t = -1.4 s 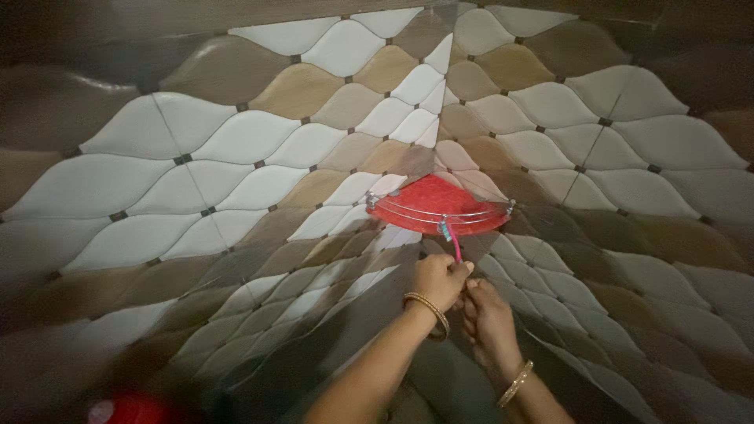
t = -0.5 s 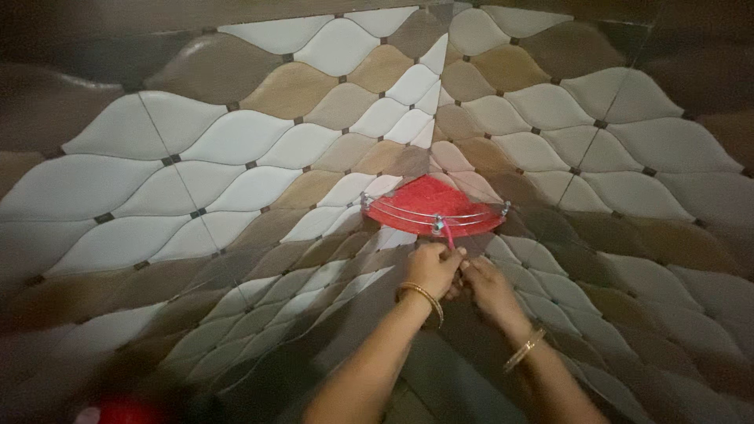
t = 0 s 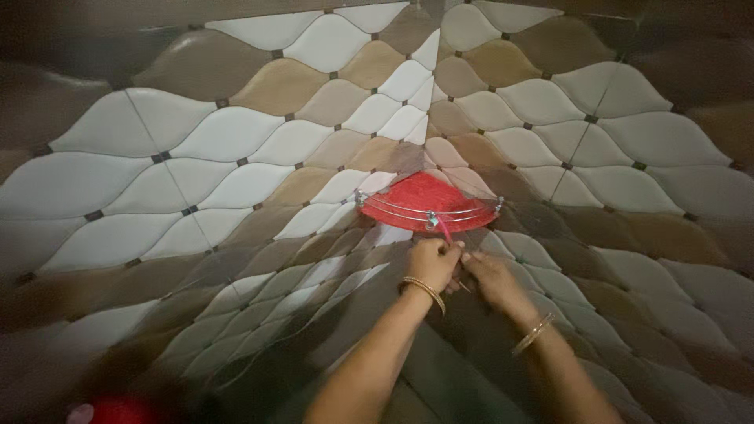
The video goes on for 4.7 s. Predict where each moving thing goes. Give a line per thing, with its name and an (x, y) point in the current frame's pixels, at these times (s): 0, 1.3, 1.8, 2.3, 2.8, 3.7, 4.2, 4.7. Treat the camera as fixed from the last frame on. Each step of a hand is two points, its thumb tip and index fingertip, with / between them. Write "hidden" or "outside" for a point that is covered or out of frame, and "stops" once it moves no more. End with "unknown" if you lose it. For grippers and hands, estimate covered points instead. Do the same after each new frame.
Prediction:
pink toothbrush: (451, 245) (443, 246) (440, 246) (441, 249) (444, 261) (444, 239) (448, 244) (453, 246)
left hand: (461, 243)/(454, 263) (455, 248)/(442, 271) (450, 248)/(438, 267) (450, 252)/(439, 266) (452, 264)/(445, 276) (448, 234)/(452, 248) (451, 240)/(457, 253) (458, 245)/(462, 256)
right hand: (466, 255)/(462, 272) (454, 265)/(442, 283) (451, 268)/(443, 284) (449, 271)/(444, 283) (453, 285)/(459, 276) (457, 259)/(466, 258) (460, 262)/(469, 264) (470, 272)/(478, 271)

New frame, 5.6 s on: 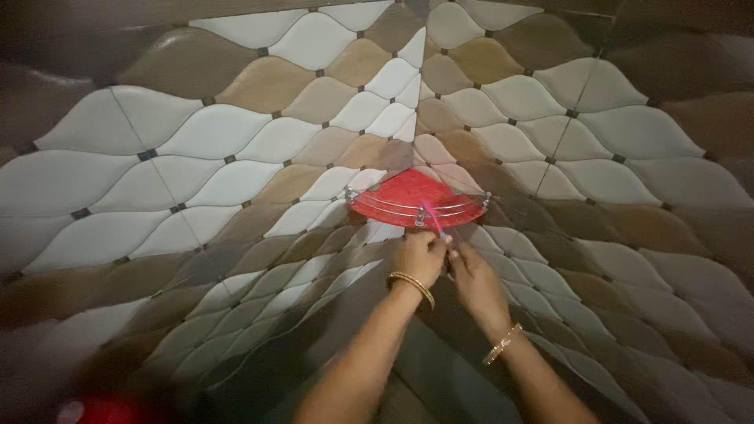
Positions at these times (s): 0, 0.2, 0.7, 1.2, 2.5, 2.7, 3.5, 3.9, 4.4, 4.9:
pink toothbrush: (442, 233) (442, 236) (438, 238) (431, 237) (440, 235) (440, 239) (447, 240) (459, 241) (456, 238) (475, 241)
left hand: (449, 237)/(437, 247) (449, 239)/(440, 252) (445, 242)/(437, 254) (437, 242)/(426, 257) (444, 237)/(438, 250) (447, 243)/(439, 253) (454, 245)/(444, 256) (462, 246)/(453, 256) (460, 245)/(451, 256) (480, 245)/(471, 254)
right hand: (455, 253)/(454, 252) (452, 254)/(453, 259) (446, 258)/(451, 260) (438, 259)/(446, 261) (448, 254)/(453, 258) (447, 261)/(453, 263) (454, 264)/(460, 269) (466, 263)/(469, 260) (461, 265)/(467, 262) (482, 262)/(483, 266)

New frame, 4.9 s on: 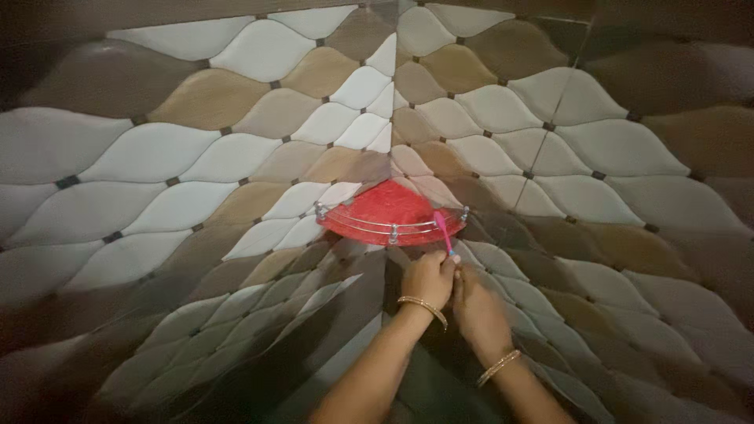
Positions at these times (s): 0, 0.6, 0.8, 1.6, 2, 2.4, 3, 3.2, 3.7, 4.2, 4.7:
pink toothbrush: (450, 251) (468, 236) (467, 236) (466, 242) (466, 246) (466, 239) (461, 250) (462, 254) (474, 254) (470, 251) (467, 249)
left hand: (455, 255)/(447, 264) (473, 241)/(465, 252) (472, 245)/(465, 251) (469, 250)/(460, 259) (471, 253)/(463, 264) (471, 247)/(462, 257) (463, 259)/(457, 266) (466, 261)/(457, 270) (479, 261)/(472, 270) (473, 259)/(467, 266) (470, 255)/(459, 261)
right hand: (456, 274)/(458, 276) (474, 256)/(475, 259) (473, 258)/(472, 258) (472, 261)/(468, 261) (475, 265)/(469, 276) (472, 262)/(469, 267) (459, 273)/(464, 265) (467, 271)/(463, 270) (482, 276)/(485, 272) (478, 271)/(477, 268) (472, 274)/(462, 267)

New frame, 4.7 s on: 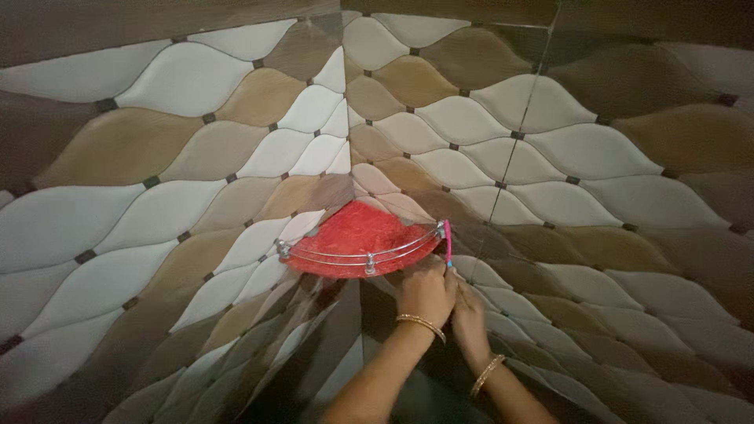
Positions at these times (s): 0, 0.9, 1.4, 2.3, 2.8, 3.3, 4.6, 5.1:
left hand: (453, 270)/(443, 276) (448, 270)/(439, 273) (450, 273)/(440, 275) (450, 272)/(441, 279) (452, 271)/(442, 278) (451, 274)/(442, 281) (454, 258)/(461, 272) (459, 256)/(468, 269)
right hand: (456, 287)/(445, 279) (451, 288)/(441, 287) (453, 290)/(441, 293) (453, 290)/(440, 285) (452, 286)/(438, 285) (447, 289)/(437, 292) (470, 275)/(475, 279) (476, 270)/(484, 275)

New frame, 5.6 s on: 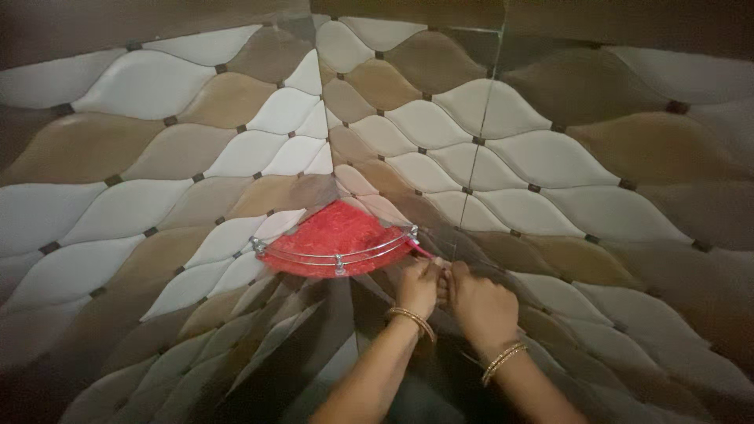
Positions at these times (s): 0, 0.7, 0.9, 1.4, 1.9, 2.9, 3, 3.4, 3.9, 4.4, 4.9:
left hand: (438, 260)/(449, 270) (456, 268)/(463, 287) (446, 266)/(455, 281) (441, 254)/(449, 269) (440, 258)/(449, 274) (438, 267)/(437, 276) (441, 266)/(438, 277) (442, 264)/(436, 272) (445, 262)/(439, 275) (434, 265)/(430, 272) (437, 270)/(432, 279)
right hand: (451, 276)/(461, 278) (467, 286)/(478, 289) (457, 281)/(468, 284) (454, 272)/(466, 273) (452, 276)/(463, 279) (448, 279)/(451, 290) (451, 279)/(454, 288) (449, 276)/(453, 285) (449, 273)/(447, 277) (441, 277)/(439, 284) (438, 295)/(437, 286)

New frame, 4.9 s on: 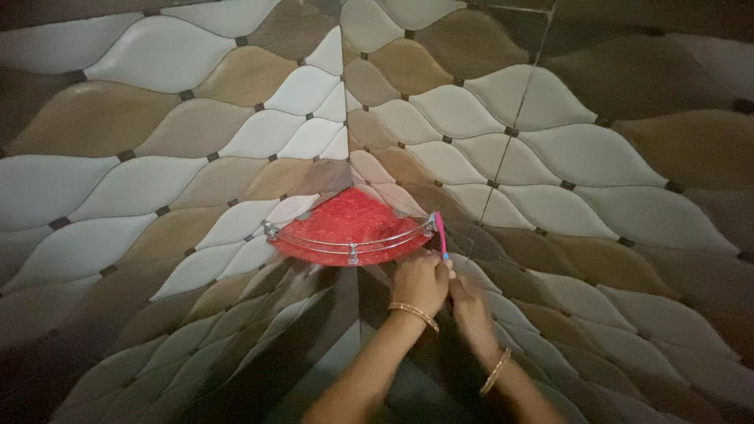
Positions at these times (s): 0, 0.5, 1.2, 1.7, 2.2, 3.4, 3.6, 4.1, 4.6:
pink toothbrush: (444, 253) (436, 268) (427, 274) (435, 272) (425, 281) (418, 280) (425, 272) (431, 270) (454, 261)
left hand: (449, 260)/(443, 270) (440, 274)/(432, 286) (430, 283)/(425, 291) (437, 279)/(434, 289) (428, 286)/(424, 295) (420, 287)/(414, 296) (428, 282)/(422, 289) (432, 282)/(425, 287) (454, 273)/(449, 274)
right hand: (448, 286)/(447, 276) (442, 287)/(434, 299) (438, 301)/(436, 309) (446, 296)/(441, 305) (434, 300)/(436, 312) (424, 301)/(420, 298) (429, 292)/(418, 291) (426, 300)/(422, 294) (462, 288)/(462, 287)

